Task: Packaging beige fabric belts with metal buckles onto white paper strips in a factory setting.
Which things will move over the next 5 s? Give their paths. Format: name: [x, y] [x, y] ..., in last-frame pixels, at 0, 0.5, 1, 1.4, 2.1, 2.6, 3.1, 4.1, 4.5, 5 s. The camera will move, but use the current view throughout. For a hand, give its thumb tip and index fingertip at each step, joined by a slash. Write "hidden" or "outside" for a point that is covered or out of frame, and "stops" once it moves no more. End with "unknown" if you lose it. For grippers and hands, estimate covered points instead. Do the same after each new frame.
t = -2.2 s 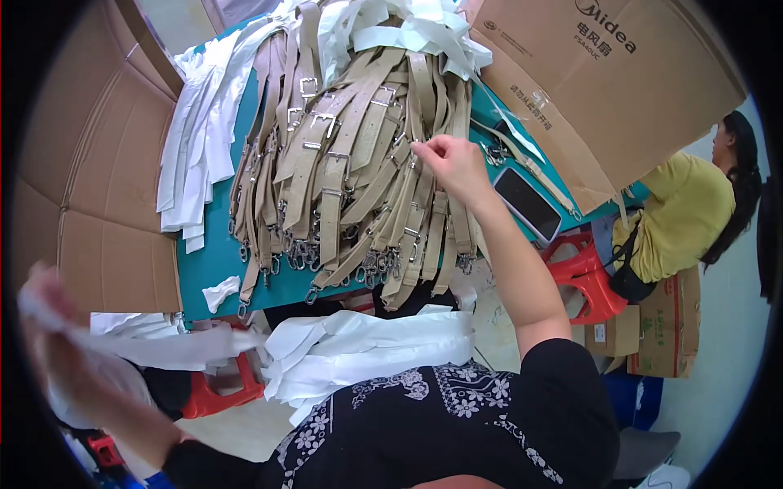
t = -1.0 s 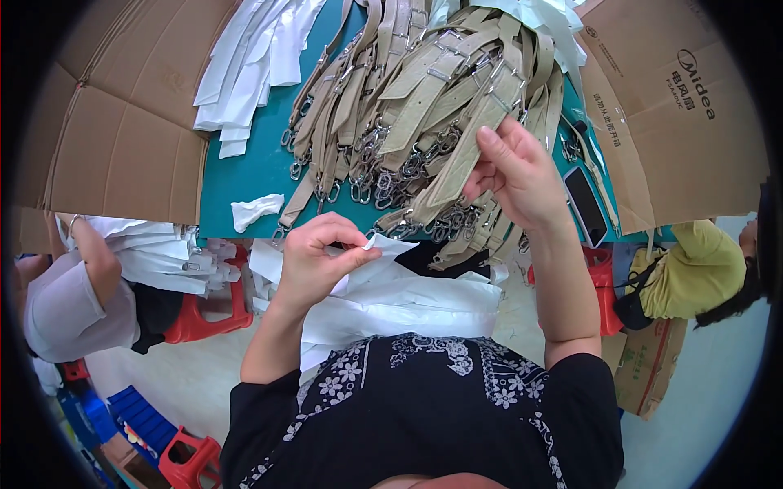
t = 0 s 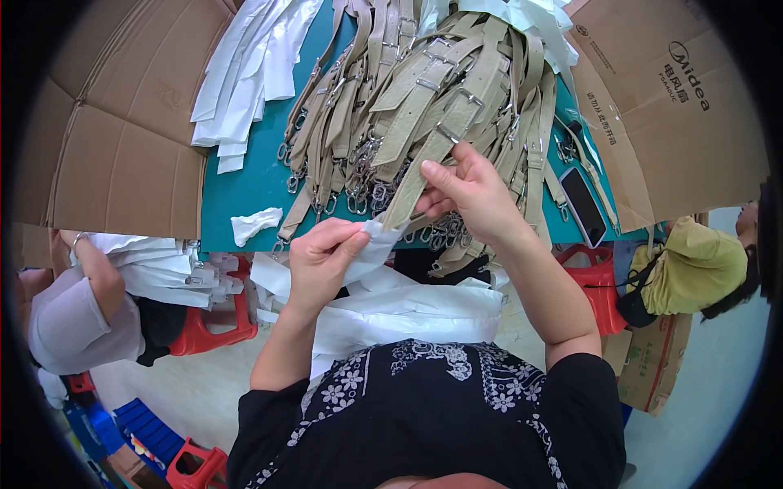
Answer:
beige strap with metal buckle: [471, 98] [458, 92] [412, 125] [420, 162] [311, 166] [354, 139] [347, 148] [356, 129] [340, 139] [293, 157]
white paper sleeve: [371, 254] [360, 252] [272, 261] [307, 261] [153, 283] [244, 270] [286, 280] [303, 250] [279, 268] [271, 279]
left hand: [365, 240]/[365, 230] [356, 233]/[355, 226] [257, 246]/[260, 243] [295, 244]/[294, 241] [169, 170]/[172, 169] [232, 244]/[228, 241] [275, 268]/[278, 260] [287, 245]/[285, 241] [251, 252]/[255, 253] [244, 254]/[248, 253]
right hand: [426, 163]/[423, 157] [408, 183]/[404, 158] [310, 249]/[307, 226] [353, 225]/[337, 226] [293, 295]/[271, 239] [326, 319]/[297, 295] [311, 195]/[303, 188] [300, 235]/[290, 219] [270, 254]/[267, 240] [252, 254]/[241, 233]

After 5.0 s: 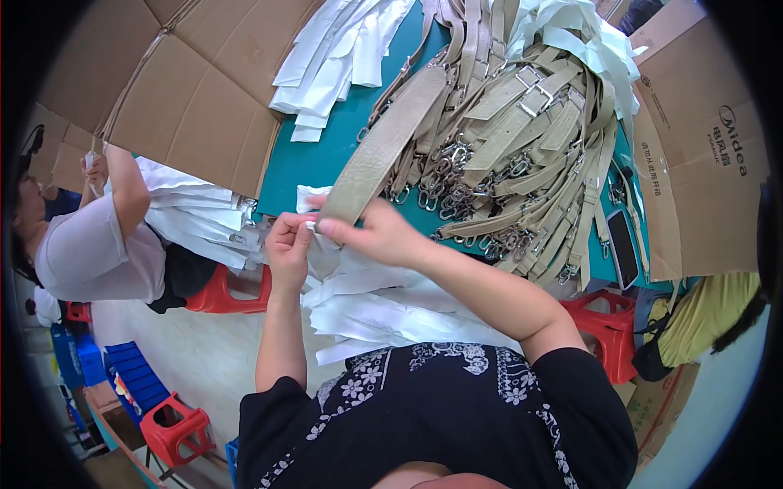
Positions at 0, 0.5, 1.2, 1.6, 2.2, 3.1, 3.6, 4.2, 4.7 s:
beige strap with metal buckle: [385, 141] [378, 143] [328, 219] [349, 222] hidden hidden hidden hidden hidden
white paper sleeve: [322, 254] [322, 257] [326, 258] [319, 259] [500, 350] [427, 308] hidden hidden hidden
beige strap with metal buckle: hidden hidden hidden hidden hidden [533, 114] [525, 135] [548, 155] [554, 178]
left hand: [306, 223]/[309, 223] [303, 233]/[310, 225] [308, 231]/[311, 230] [317, 249]/[324, 235] [399, 326]/[396, 316] [324, 200]/[323, 190] [381, 193]/[371, 179] [510, 299]/[509, 297] [459, 263]/[456, 263]
right hand: [326, 222]/[315, 200] [366, 153]/[338, 155] [330, 216]/[329, 204] [336, 227]/[335, 222] [606, 355]/[605, 357] [527, 112]/[536, 127] [504, 187]/[508, 191] [517, 167]/[512, 171] [511, 267]/[510, 241]

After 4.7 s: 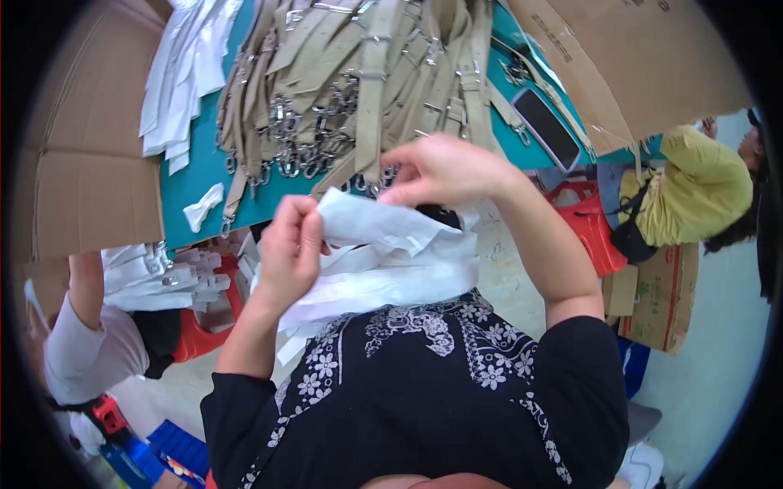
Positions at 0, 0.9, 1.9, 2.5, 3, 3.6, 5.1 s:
beige strap with metal buckle: [373, 79] [373, 79] [368, 61] [338, 51] [348, 51] [333, 53] [243, 85]
white paper sleeve: [379, 229] [390, 188] [286, 255] [293, 266] [290, 268] [299, 249] [207, 274]
left hand: [322, 215]/[324, 216] [253, 302]/[246, 295] [308, 222]/[303, 213] [311, 229]/[309, 218] [304, 236]/[300, 228] [312, 217]/[313, 211] [221, 203]/[232, 190]
right hand: [385, 195]/[385, 168] [617, 64]/[607, 54] [377, 130]/[395, 123] [367, 94]/[356, 103] [370, 87]/[362, 99] [339, 121]/[344, 126] [235, 202]/[230, 187]

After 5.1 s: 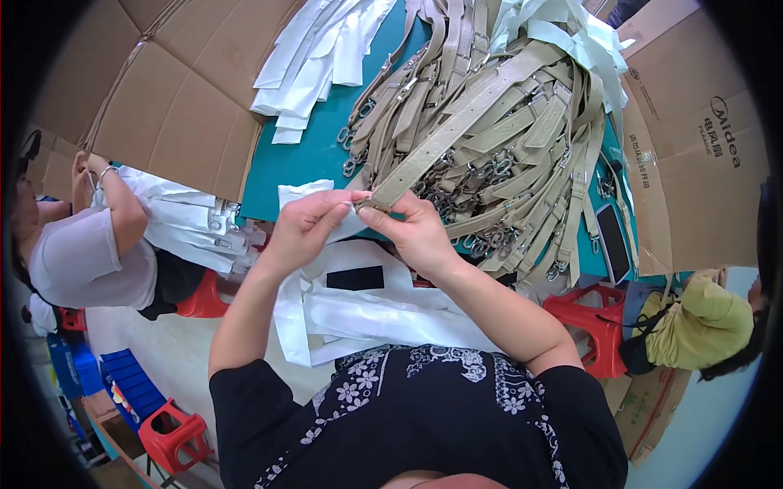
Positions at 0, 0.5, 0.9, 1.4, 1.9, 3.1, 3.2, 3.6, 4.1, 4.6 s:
beige strap with metal buckle: [453, 128] [460, 134] [446, 127] [414, 131] [384, 178] [310, 251] [313, 251] [339, 225] [296, 237] [323, 196]
white paper sleeve: [300, 269] [341, 227] [343, 242] [338, 246] [331, 252] [303, 271] [302, 270] [327, 258] [291, 277] [296, 255]
left hand: [345, 209]/[357, 200] [349, 197]/[361, 196] [342, 205]/[353, 210] [334, 216]/[347, 217] [324, 223]/[338, 220] [291, 236]/[307, 228] [286, 233]/[303, 228] [314, 240]/[316, 225] [260, 260]/[258, 260] [267, 223]/[263, 227]
right hand: [363, 215]/[357, 197] [375, 194]/[364, 181] [376, 191]/[368, 172] [401, 152]/[378, 142] [399, 149]/[375, 144] [314, 251]/[309, 232] [313, 255]/[310, 240] [339, 225]/[334, 218] [286, 257]/[287, 245] [299, 221]/[301, 216]

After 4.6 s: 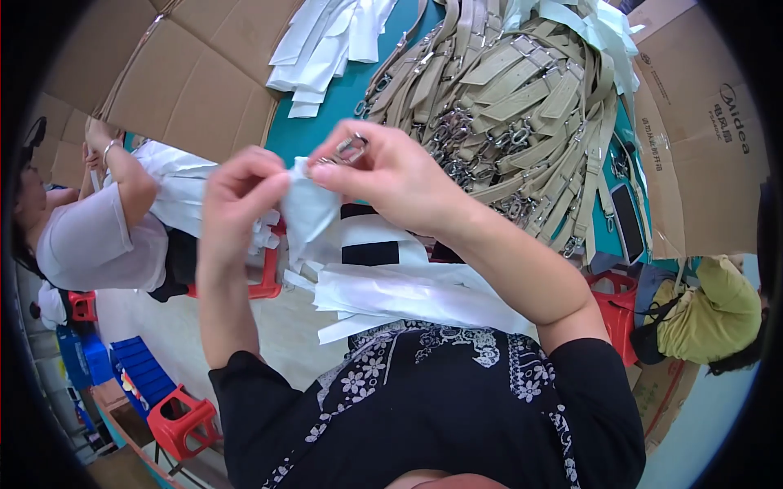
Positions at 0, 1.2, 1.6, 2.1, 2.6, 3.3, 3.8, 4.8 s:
white paper sleeve: [311, 218] [459, 297] hidden hidden hidden hidden hidden hidden
beige strap with metal buckle: hidden hidden hidden hidden hidden [568, 56] [518, 23] [534, 147]
white paper sleeve: hidden hidden [395, 245] [393, 260] [459, 235] [461, 239] [448, 212] [442, 246]
left hand: [282, 182]/[278, 186] [414, 260]/[432, 251] [372, 236]/[365, 237] [316, 173]/[310, 169] [449, 238]/[448, 231] [459, 237]/[458, 229] [444, 213]/[449, 209] [444, 249]/[440, 243]
right hand: [317, 176]/[318, 173] [561, 289]/[563, 280] [423, 275]/[419, 260] [412, 255]/[416, 254] [487, 233]/[485, 224] [557, 38]/[575, 56] [555, 14]/[536, 1] [520, 203]/[517, 198]

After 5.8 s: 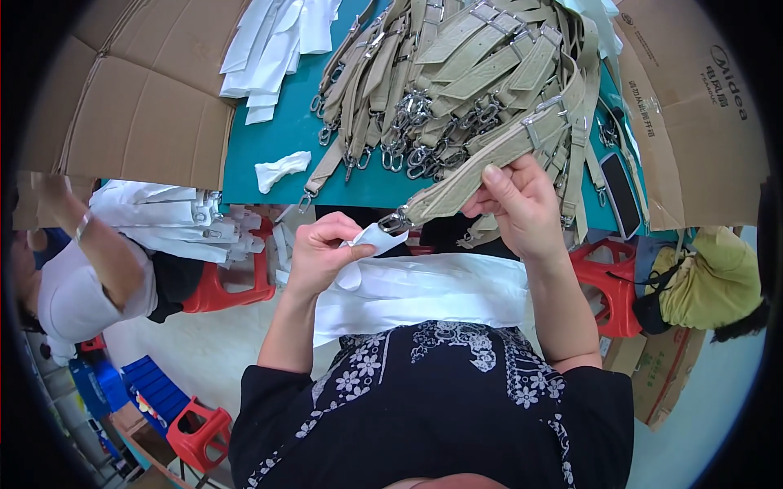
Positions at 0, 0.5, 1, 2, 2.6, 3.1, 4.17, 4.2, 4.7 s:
beige strap with metal buckle: [508, 149] [506, 121] [504, 124] [440, 153] [455, 175] [450, 172] [435, 174] stops
white paper sleeve: [369, 247] [387, 239] [382, 229] [331, 235] [346, 238] [344, 238] [331, 244] stops
left hand: [373, 255]/[369, 240] [382, 248]/[384, 230] [373, 235]/[379, 224] [319, 230]/[328, 229] [339, 228]/[346, 225] [332, 233]/[331, 230] [324, 234]/[322, 236] [325, 233]/[323, 235] [322, 240]/[324, 236]
right hand: [491, 167]/[479, 156] [456, 172]/[447, 161] [454, 166]/[449, 152] [386, 193]/[372, 183] [386, 219]/[381, 211] [386, 214]/[380, 206] [384, 208]/[375, 204] [384, 208]/[373, 206] [355, 230]/[352, 222]

